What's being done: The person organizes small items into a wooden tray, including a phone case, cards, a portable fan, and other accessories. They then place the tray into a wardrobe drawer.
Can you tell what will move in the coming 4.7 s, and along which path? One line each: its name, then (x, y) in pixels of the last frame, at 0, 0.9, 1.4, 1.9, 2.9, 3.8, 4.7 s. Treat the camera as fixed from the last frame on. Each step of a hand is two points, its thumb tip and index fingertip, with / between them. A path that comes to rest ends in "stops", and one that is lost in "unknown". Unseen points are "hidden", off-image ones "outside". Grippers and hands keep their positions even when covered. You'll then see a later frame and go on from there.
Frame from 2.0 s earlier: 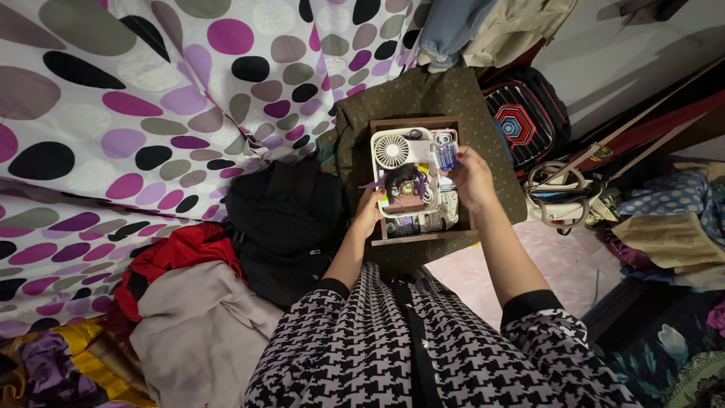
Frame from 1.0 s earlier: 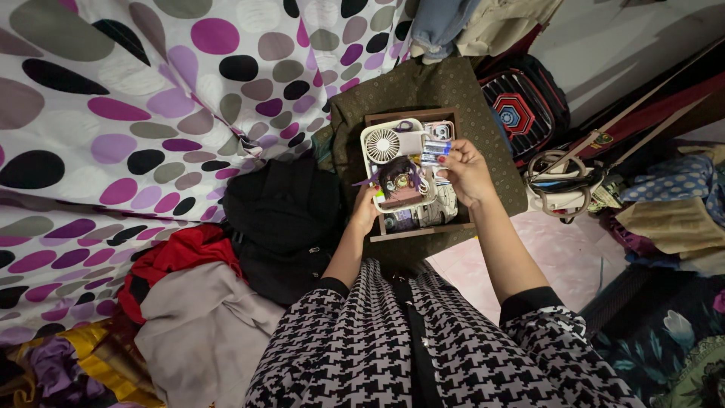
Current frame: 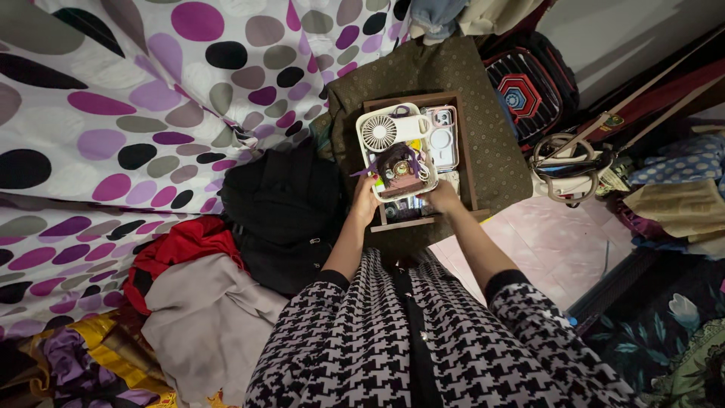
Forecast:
white portable fan: (390, 131) (390, 131) (390, 131) (390, 131) (391, 142) (381, 158) (381, 158)
pack of blue batteries: (416, 203) (402, 211) stops
dark purple ribbon hair accessory: (398, 164) (397, 169) (415, 148) (412, 166) (403, 184) stops
right hand: (418, 197)/(419, 187) (423, 159)/(427, 152) (433, 142)/(435, 140) (440, 160)/(435, 153) (413, 158)/(412, 133) (416, 149)/(416, 139) (431, 154)/(430, 142)

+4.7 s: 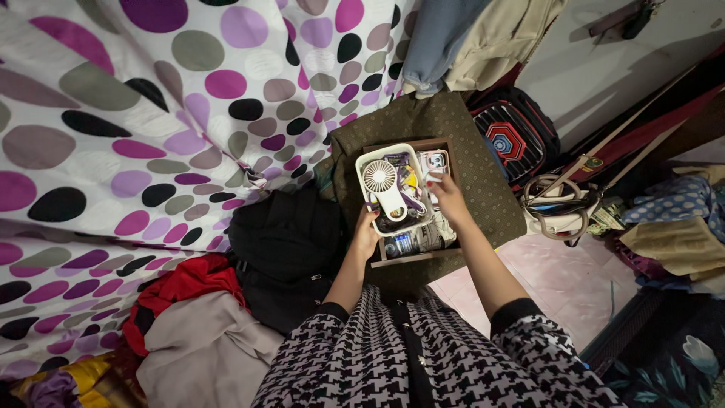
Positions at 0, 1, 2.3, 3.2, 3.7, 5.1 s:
white plastic basket: (394, 189) (506, 186) (625, 122) outside outside hidden
left hand: (376, 213)/(376, 199) (482, 194)/(479, 182) (592, 134)/(578, 118) outside outside (385, 176)/(382, 167)
right hand: (431, 184)/(429, 173) (526, 209)/(524, 204) (672, 153)/(672, 141) outside outside (462, 165)/(457, 163)

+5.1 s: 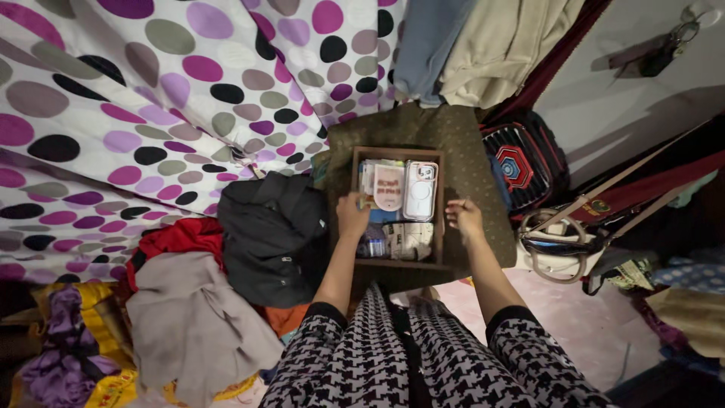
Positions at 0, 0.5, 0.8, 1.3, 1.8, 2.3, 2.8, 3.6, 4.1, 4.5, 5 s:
pink strap: hidden hidden hidden (482, 207) (439, 221) (397, 223) (397, 215) (411, 256) (427, 232) (423, 224) (422, 223)
dark wristwatch: hidden hidden hidden hidden hidden hidden hidden (447, 238) (444, 242) (438, 242) (430, 249)
left hand: (365, 206)/(362, 195) (369, 209)/(370, 201) (376, 207)/(378, 200) (410, 213)/(416, 211) (424, 193)/(434, 192) (396, 200)/(402, 191) (398, 197)/(408, 188) (431, 236)/(437, 230) (436, 243)/(442, 236) (433, 232)/(438, 228) (428, 233)/(428, 230)
right hand: (454, 208)/(450, 203) (438, 224)/(448, 230) (444, 230)/(450, 231) (490, 203)/(489, 204) (463, 222)/(463, 217) (441, 233)/(443, 220) (441, 229)/(444, 230) (459, 245)/(466, 232) (452, 254)/(462, 234) (440, 251)/(447, 235) (429, 256)/(437, 243)

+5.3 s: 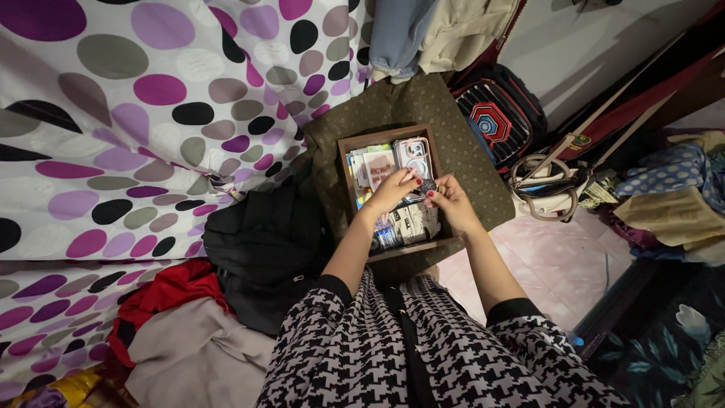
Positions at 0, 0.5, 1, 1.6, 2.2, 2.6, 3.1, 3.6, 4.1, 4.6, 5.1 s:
pink strap: (409, 177) (403, 181) (395, 190) (413, 191) (410, 165) (408, 170) stops
dark wristwatch: (427, 186) (420, 198) (416, 221) (409, 237) stops
left hand: (419, 182)/(420, 178) (413, 186)/(411, 183) (398, 177)/(407, 172) (410, 170)/(406, 166) (390, 175)/(385, 164) (364, 177)/(363, 169) (349, 200)/(351, 203) (362, 220)/(351, 202) (356, 224)/(348, 209) (330, 207)/(345, 209) (346, 221)/(348, 217)
right hand: (430, 191)/(433, 187) (428, 203)/(427, 192) (420, 233)/(418, 226) (415, 190)/(414, 185) (415, 172)/(412, 167) (427, 174)/(429, 162) (436, 217)/(436, 201) (438, 217)/(443, 198) (442, 204)/(429, 215) (426, 229)/(420, 228) (435, 230)/(431, 233)

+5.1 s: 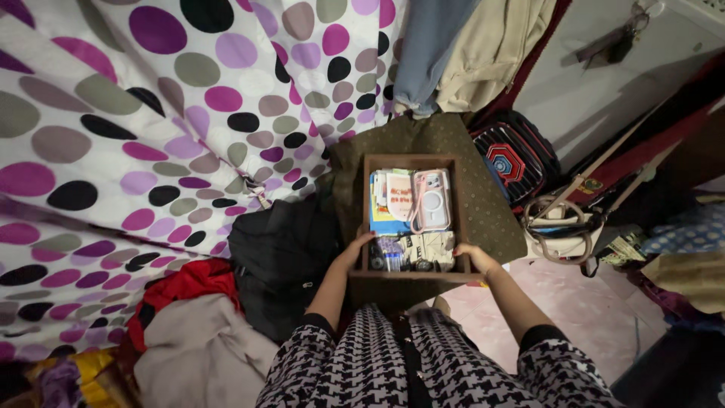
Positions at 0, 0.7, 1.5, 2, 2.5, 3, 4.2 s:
brown wooden drawer tray: (412, 220) (372, 239) (257, 290) (204, 309) (168, 307) (175, 279) (172, 266)
left hand: (369, 233)/(370, 230) (327, 274)/(319, 249) (248, 361)/(227, 346) (221, 383)/(176, 396) (182, 389)/(164, 389) (177, 350)/(128, 364) (190, 318)/(149, 330)
right hand: (457, 251)/(452, 255) (427, 249)/(417, 247) (314, 238)/(306, 250) (256, 243)/(249, 253) (236, 228)/(232, 248) (251, 203)/(234, 218) (241, 228)/(241, 205)

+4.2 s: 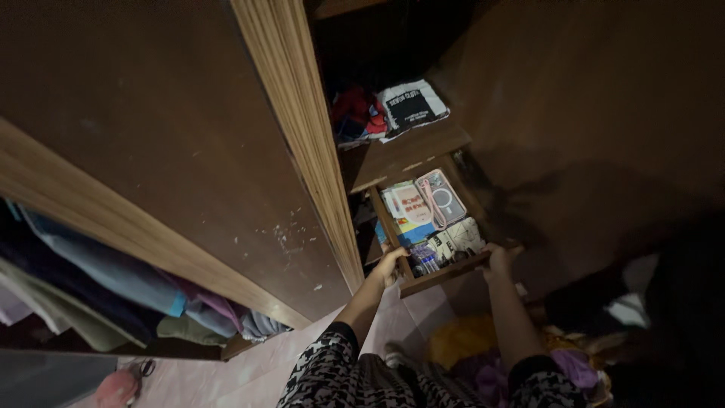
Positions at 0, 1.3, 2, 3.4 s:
brown wooden drawer tray: (433, 223) (447, 231) (449, 189) (425, 171)
left hand: (408, 252)/(395, 238) (409, 233)/(400, 230) (418, 212)/(401, 204) (392, 177)/(396, 172)
right hand: (487, 248)/(507, 239) (502, 243)/(512, 238) (493, 198)/(502, 186) (458, 157)/(464, 154)

